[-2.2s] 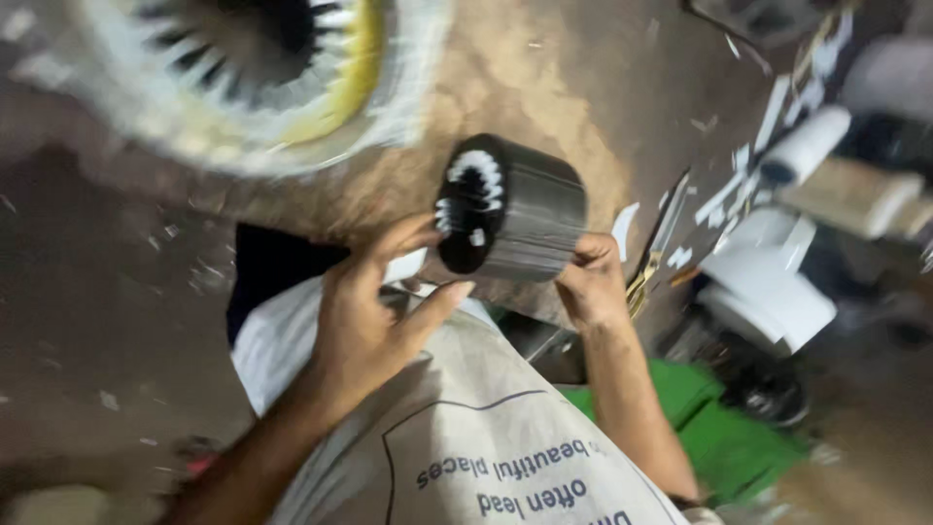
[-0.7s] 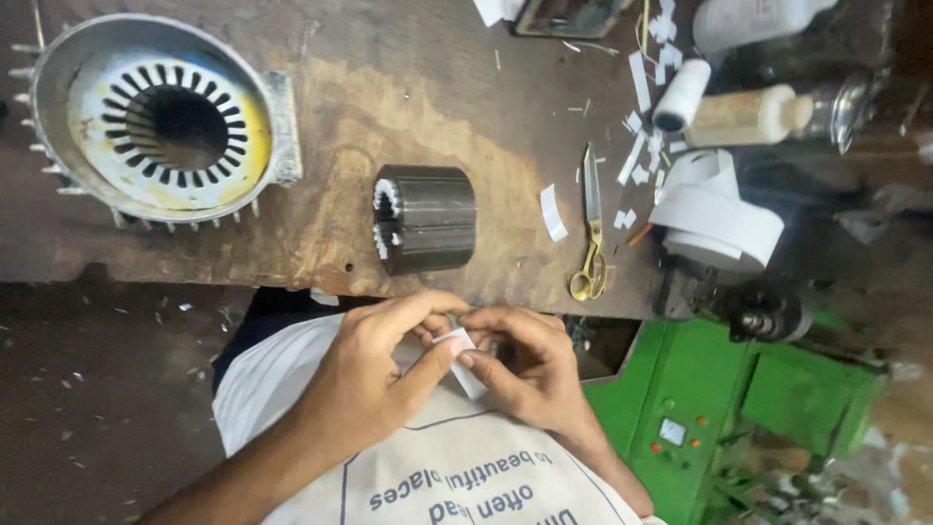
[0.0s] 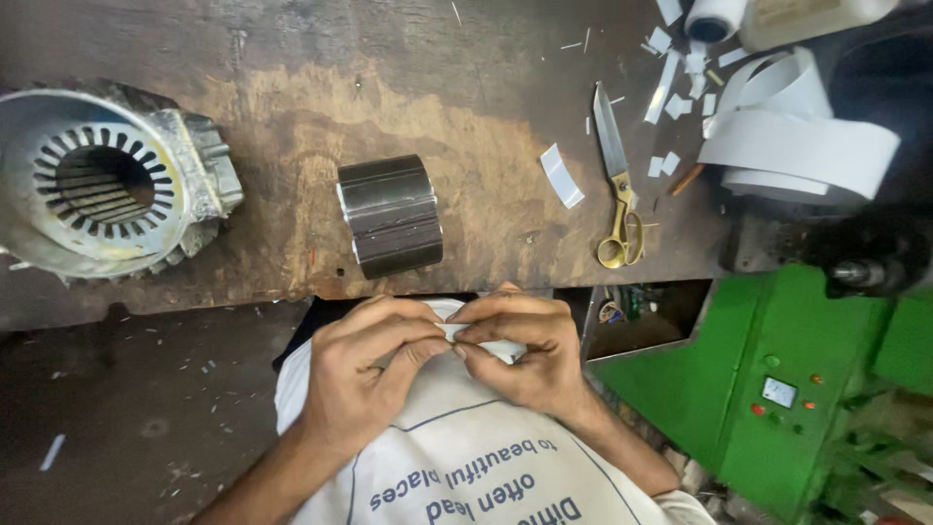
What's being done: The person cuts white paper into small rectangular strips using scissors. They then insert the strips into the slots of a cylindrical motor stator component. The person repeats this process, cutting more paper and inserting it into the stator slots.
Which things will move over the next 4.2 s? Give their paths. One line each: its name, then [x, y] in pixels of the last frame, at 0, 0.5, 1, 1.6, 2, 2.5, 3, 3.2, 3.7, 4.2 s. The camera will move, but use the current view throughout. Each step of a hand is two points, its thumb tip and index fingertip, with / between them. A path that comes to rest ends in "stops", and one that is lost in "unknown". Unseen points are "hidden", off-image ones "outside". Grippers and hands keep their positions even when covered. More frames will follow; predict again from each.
dark cylindrical stator core: [389, 216] [389, 216] [398, 222] [390, 235] [411, 213] [424, 230] [419, 233] [418, 221] [388, 197] [388, 197]
small white paper strip: [455, 332] [486, 254] [461, 244] [448, 251] hidden hidden hidden hidden hidden hidden
left hand: [442, 340]/[439, 330] [424, 314]/[359, 261] [319, 277]/[321, 261] [336, 305]/[338, 289] [367, 307]/[340, 270] [365, 328]/[306, 277] [364, 330]/[306, 272] [384, 350]/[353, 273] [417, 309]/[344, 224] [387, 297]/[310, 219]
right hand: [464, 350]/[463, 334] [468, 266]/[469, 257] [445, 258]/[451, 255] [454, 257]/[453, 254] [484, 246]/[483, 240] [474, 271]/[469, 229] [483, 273]/[473, 234] [491, 268]/[479, 241] [447, 217]/[388, 210] [524, 232]/[572, 167]

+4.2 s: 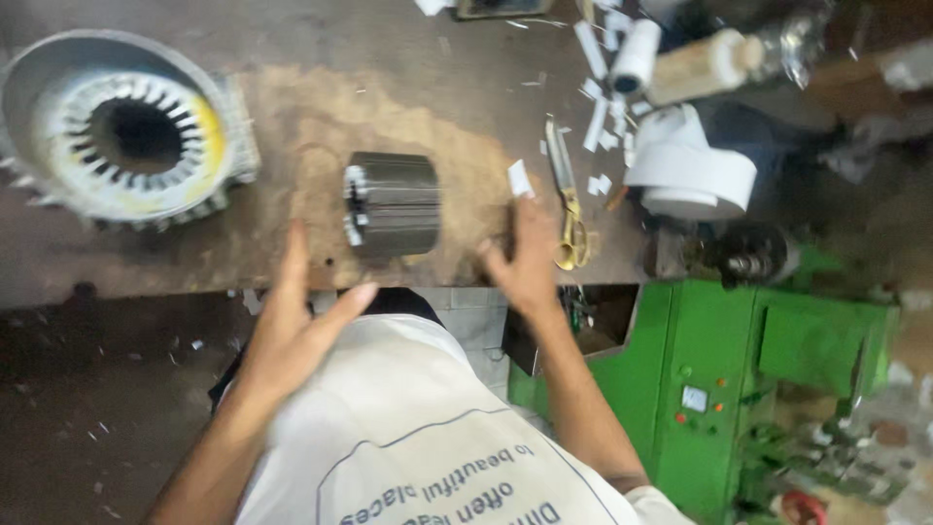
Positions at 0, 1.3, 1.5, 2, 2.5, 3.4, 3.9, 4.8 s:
dark cylindrical stator core: [392, 204] [392, 204] [392, 204] [377, 194] [380, 175] [487, 162] hidden hidden
small white paper strip: [520, 179] [511, 295] [536, 252] [616, 226] [683, 203] hidden hidden [618, 223]
long glossy white paper sheet: [671, 128] [671, 128] [671, 128] [671, 128] [671, 128] [705, 139] [656, 210] [533, 182]
left hand: [369, 289]/[297, 217] [485, 294]/[469, 268] [475, 236]/[424, 177] [424, 214]/[382, 166] [413, 205]/[370, 153] [526, 205]/[518, 167] [599, 237]/[612, 184] [532, 259]/[532, 205]
right hand: [484, 249]/[524, 196] [502, 310]/[488, 295] [540, 262]/[531, 247] [724, 177]/[725, 177] [675, 202]/[671, 202] [744, 101]/[748, 94] [717, 270]/[739, 259] [560, 231]/[573, 207]

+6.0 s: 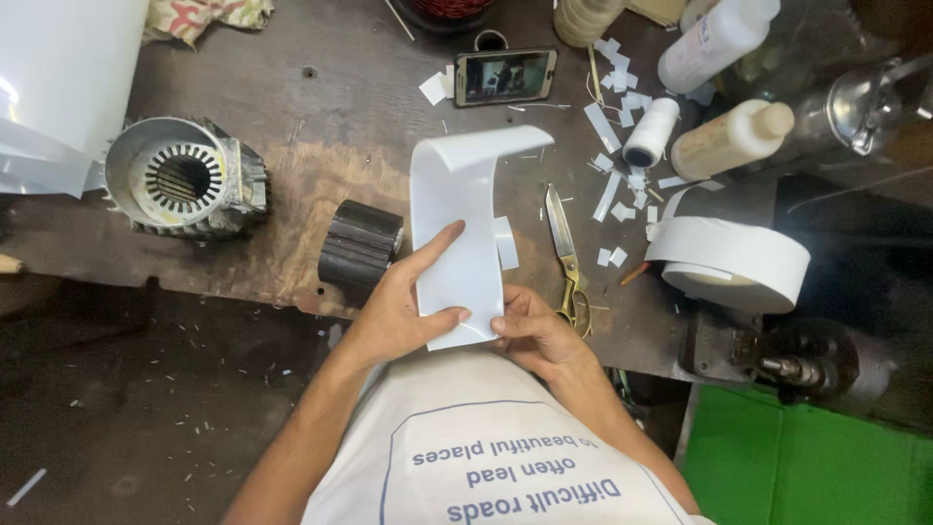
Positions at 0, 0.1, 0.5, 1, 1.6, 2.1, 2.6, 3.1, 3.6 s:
long glossy white paper sheet: [455, 226] [456, 239] [455, 208] [435, 224] [457, 280] [473, 273] [466, 272] [454, 304] [463, 285]
left hand: [461, 313]/[458, 224] [461, 315]/[460, 226] [467, 312]/[411, 219] [462, 307]/[440, 269] [435, 374]/[428, 309] [418, 404]/[413, 333] [426, 366]/[385, 249] [461, 273]/[466, 258] [464, 280]/[463, 257]
right hand: [498, 323]/[470, 295] [496, 315]/[470, 290] [493, 293]/[476, 267] [480, 291]/[459, 270] [494, 276]/[485, 257] [550, 208]/[544, 194] [529, 255]/[542, 247] [494, 288]/[494, 258] [499, 267]/[489, 239]

